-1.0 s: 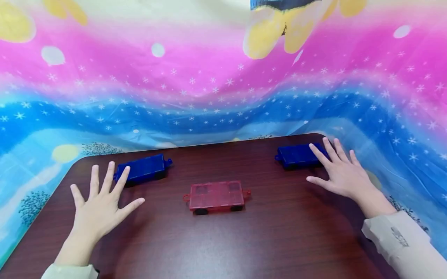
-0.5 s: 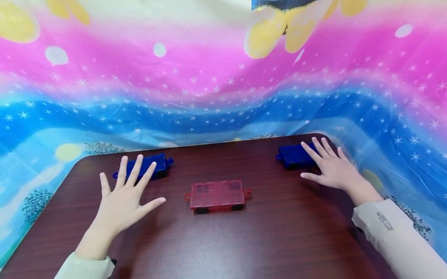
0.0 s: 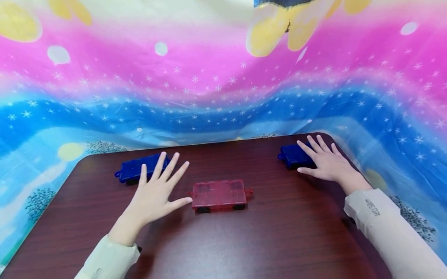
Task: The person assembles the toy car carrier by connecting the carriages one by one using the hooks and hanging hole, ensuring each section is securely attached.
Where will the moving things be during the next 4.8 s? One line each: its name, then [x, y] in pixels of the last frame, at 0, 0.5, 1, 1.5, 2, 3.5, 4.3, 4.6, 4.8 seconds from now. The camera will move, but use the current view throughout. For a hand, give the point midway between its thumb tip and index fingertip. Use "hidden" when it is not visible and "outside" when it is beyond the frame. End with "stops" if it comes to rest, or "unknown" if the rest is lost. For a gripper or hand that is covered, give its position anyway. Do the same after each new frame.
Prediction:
blue toy carriage: [305, 156] [305, 156] [305, 156] [301, 157] [301, 160] [286, 175] [280, 186] stops
left hand: [191, 183] [210, 189] [215, 194] stops

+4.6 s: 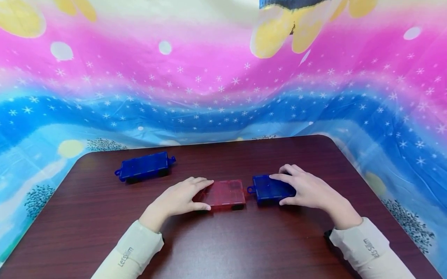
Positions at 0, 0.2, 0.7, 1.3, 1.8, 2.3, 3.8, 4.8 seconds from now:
blue toy carriage: [145, 167] [145, 167] [145, 167] [145, 167] [146, 165] [146, 166] [147, 194] [158, 199]
left hand: [214, 195] [214, 195] [214, 195] [176, 181] [154, 165] [153, 166] [153, 196] [164, 202]
right hand: [277, 192] [276, 192] [277, 191] [248, 183] [221, 194] [220, 200] [224, 199] [224, 199]

